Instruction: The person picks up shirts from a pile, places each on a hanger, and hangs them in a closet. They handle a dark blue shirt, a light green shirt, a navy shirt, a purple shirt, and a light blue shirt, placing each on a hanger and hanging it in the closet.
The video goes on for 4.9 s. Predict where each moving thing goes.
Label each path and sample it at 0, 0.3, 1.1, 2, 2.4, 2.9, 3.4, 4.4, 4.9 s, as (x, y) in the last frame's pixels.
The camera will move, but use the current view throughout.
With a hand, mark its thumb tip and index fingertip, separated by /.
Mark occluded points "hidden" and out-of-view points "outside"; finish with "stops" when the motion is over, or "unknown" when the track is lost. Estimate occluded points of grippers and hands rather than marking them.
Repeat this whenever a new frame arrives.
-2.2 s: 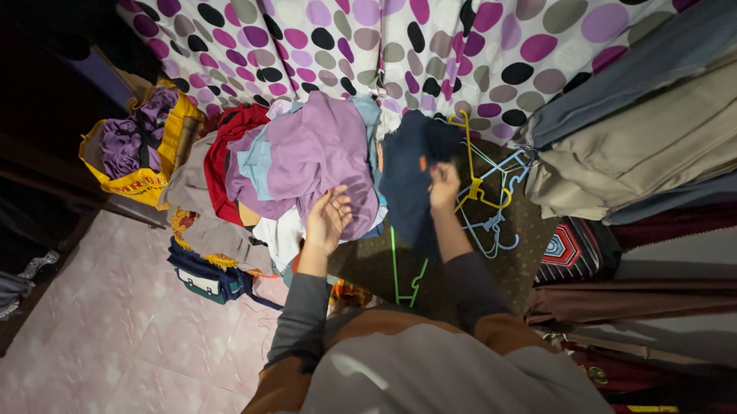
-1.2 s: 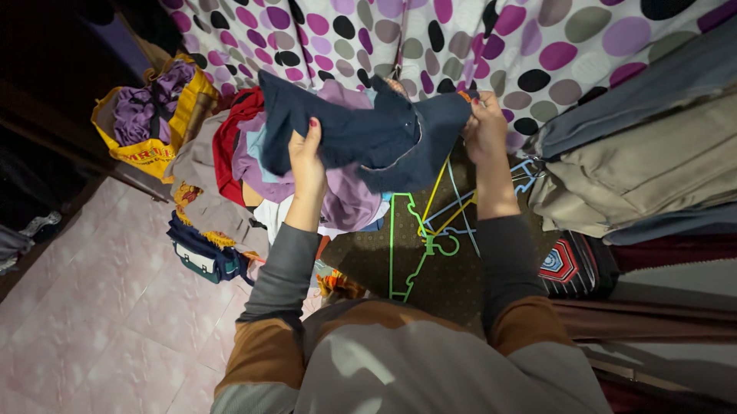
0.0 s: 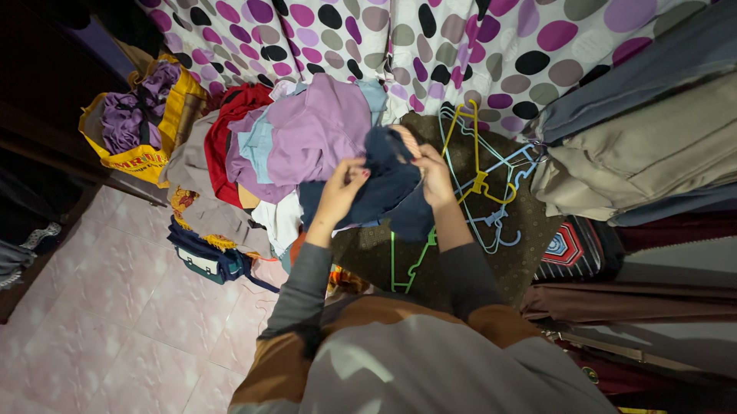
navy child's shirt: (378, 190) (383, 205) (385, 212) (387, 209) (389, 212) (362, 203) (352, 226) (326, 239) (330, 224)
yellow plastic hanger: (472, 170) (472, 170) (472, 170) (491, 188) (516, 163) (482, 170) (415, 204) (380, 198) (331, 185)
left hand: (367, 176)/(364, 163) (377, 157)/(375, 153) (379, 170)/(375, 166) (350, 165)/(351, 170) (361, 175)/(355, 175) (321, 136)/(325, 137) (338, 142)/(339, 141) (344, 185)/(322, 179) (307, 165)/(291, 168)
right hand: (415, 164)/(415, 157) (404, 168)/(407, 166) (447, 178)/(453, 165) (481, 208)/(483, 207) (510, 181)/(512, 178) (509, 169)/(505, 163) (449, 188)/(443, 191) (395, 170)/(395, 158) (370, 195)/(369, 190)

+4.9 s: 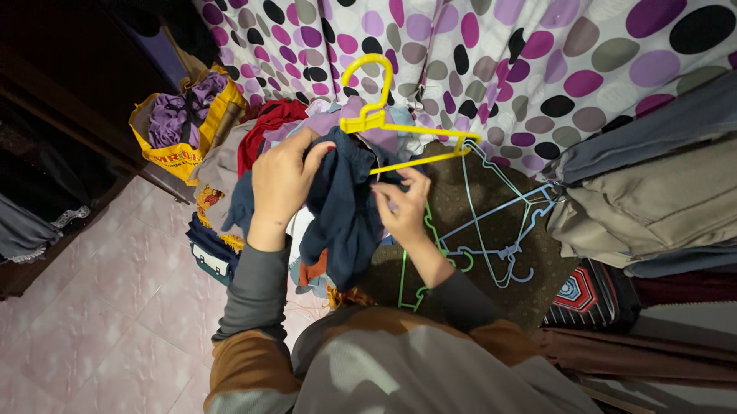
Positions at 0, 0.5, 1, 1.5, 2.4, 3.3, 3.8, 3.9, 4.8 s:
navy child's shirt: (340, 207) (347, 202) (330, 189) (335, 183) (334, 177) (311, 167) (290, 180) (278, 190) outside
yellow plastic hanger: (380, 129) (352, 152) (330, 117) (325, 105) (352, 90) (309, 60) (271, 88) (251, 96) outside
left hand: (333, 144)/(317, 145) (301, 164)/(281, 164) (285, 141)/(269, 133) (285, 131)/(271, 129) (266, 114)/(259, 110) (232, 102)/(216, 98) (245, 141)/(235, 127) (235, 143)/(218, 125) outside
right hand: (377, 191)/(378, 185) (440, 136)/(435, 131) (419, 149)/(414, 131) (401, 111)/(408, 101) (383, 38)/(372, 59) (362, 84)/(363, 76) (332, 102)/(330, 93) (312, 108)/(307, 98) (98, 164)/(77, 148)

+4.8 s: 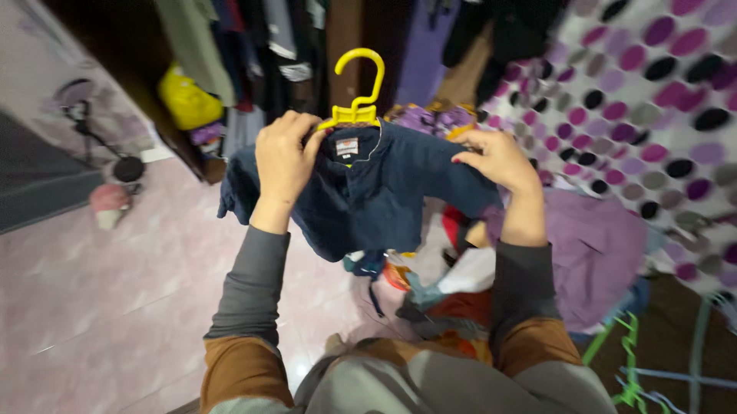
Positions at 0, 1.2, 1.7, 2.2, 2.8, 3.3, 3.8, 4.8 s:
navy child's shirt: (368, 190) (239, 62) outside outside outside outside outside hidden
yellow plastic hanger: (355, 115) outside outside outside outside outside hidden hidden
left hand: (324, 129)/(316, 125) outside outside outside outside outside (269, 27)/(280, 37) (458, 306)/(460, 315)
right hand: (458, 157)/(456, 141) (275, 29)/(269, 19) outside outside outside outside (266, 32)/(270, 27) (448, 371)/(453, 370)

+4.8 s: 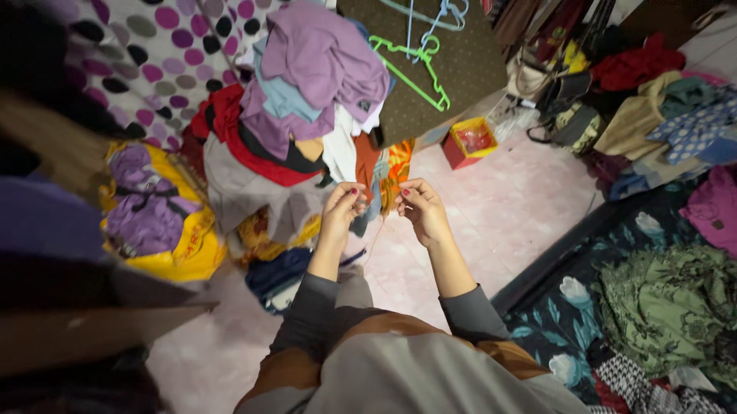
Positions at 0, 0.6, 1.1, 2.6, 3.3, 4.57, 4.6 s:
light purple shirt: (328, 58) (328, 58) (307, 90) outside (316, 16) (329, 62) (331, 57)
left hand: (354, 191)/(360, 189) (343, 88)/(344, 87) (342, 93)/(333, 95) outside outside outside outside
right hand: (405, 191)/(403, 187) (435, 54)/(431, 52) (426, 17)/(423, 16) outside outside outside outside

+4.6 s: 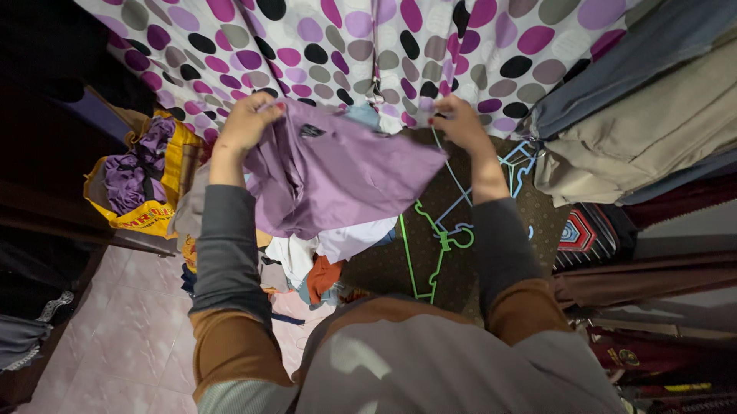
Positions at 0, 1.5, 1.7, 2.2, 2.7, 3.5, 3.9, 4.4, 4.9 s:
light purple shirt: (336, 170) (340, 167) (336, 170) (333, 175) (338, 175) (349, 183) (347, 197) stops
green plastic hanger: (426, 247) (443, 220) (441, 199) (446, 197) (444, 220) (444, 240) (437, 245) (433, 243) (441, 247)
blue plastic hanger: (509, 184) (495, 180) (492, 159) (478, 159) (492, 184) (487, 180) (472, 176) (473, 170) (501, 166)
pale blue wire hanger: (458, 178) (482, 184) (468, 168) (456, 173) (465, 188) (447, 187) (430, 185) (436, 179) (463, 159)
pale blue wire hanger: hidden (477, 183) (464, 168) (452, 173) (459, 187) (441, 197) (422, 201) (420, 204) (446, 190)
left hand: (279, 111)/(276, 113) (283, 96)/(286, 93) (284, 100)/(286, 95) (290, 116)/(292, 109) (290, 113)/(292, 108) (336, 142)/(336, 124) (425, 177)/(430, 161) (451, 170)/(454, 166) (452, 158)/(456, 157)
right hand: (432, 123)/(437, 110) (457, 213)/(456, 217) (458, 197)/(458, 195) (456, 184)/(460, 174) (458, 227)/(472, 217) (488, 196)/(485, 190) (470, 187)/(479, 161) (474, 165)/(476, 151) (483, 155)/(495, 141)

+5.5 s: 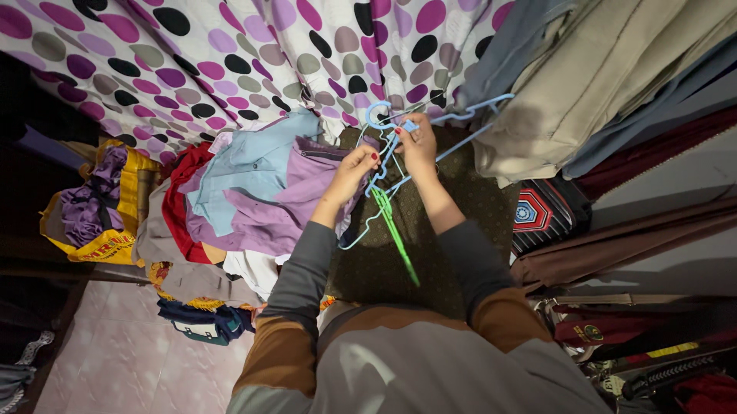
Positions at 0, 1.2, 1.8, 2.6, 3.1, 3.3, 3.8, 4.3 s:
light purple shirt: (294, 201) (294, 201) (294, 201) (294, 201) (348, 198) (340, 202) (297, 182) (246, 196)
blue plastic hanger: (420, 144) (419, 172) (433, 171) (458, 171) stops
pale blue wire hanger: (386, 138) (381, 132) (398, 148) (430, 154) (430, 162) (439, 159) (377, 161) (275, 176)
pale blue wire hanger: (368, 195) (368, 179) (378, 178) (393, 187) stops
left hand: (374, 155)/(376, 160) (356, 167)/(359, 159) (384, 197)/(390, 186) (374, 176)/(377, 176) (359, 175)/(359, 171) (347, 204)/(338, 197) (214, 136)/(219, 140) (119, 147)/(118, 145)
right hand: (400, 130)/(406, 120) (424, 183)/(429, 164) (480, 156)/(482, 139) (439, 176)/(444, 161) (451, 198)/(452, 176) (474, 205)/(473, 185) (472, 185)/(462, 161) (360, 193)/(333, 169)

